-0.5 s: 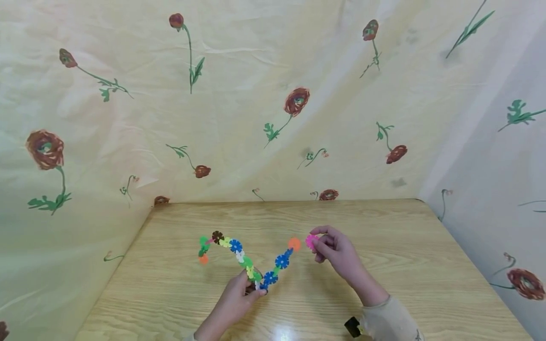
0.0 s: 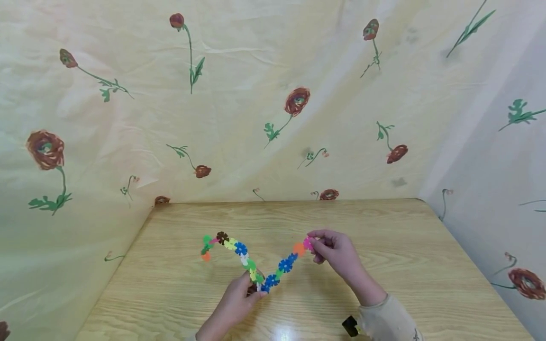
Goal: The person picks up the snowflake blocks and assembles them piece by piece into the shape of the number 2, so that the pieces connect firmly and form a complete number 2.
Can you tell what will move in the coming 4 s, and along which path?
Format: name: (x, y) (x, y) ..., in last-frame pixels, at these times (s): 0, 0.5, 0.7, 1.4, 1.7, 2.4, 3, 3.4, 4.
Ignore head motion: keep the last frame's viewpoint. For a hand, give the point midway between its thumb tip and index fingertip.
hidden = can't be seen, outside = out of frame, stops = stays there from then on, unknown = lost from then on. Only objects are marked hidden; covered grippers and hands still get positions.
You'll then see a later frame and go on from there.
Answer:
pink snowflake block: (309, 243) (308, 247) (307, 244) (308, 240) (313, 240) (310, 242) (317, 254) (323, 270) hidden
right hand: (318, 240) (316, 240) (315, 239) (306, 240) (311, 239) (310, 241) (320, 254) (325, 272) unknown

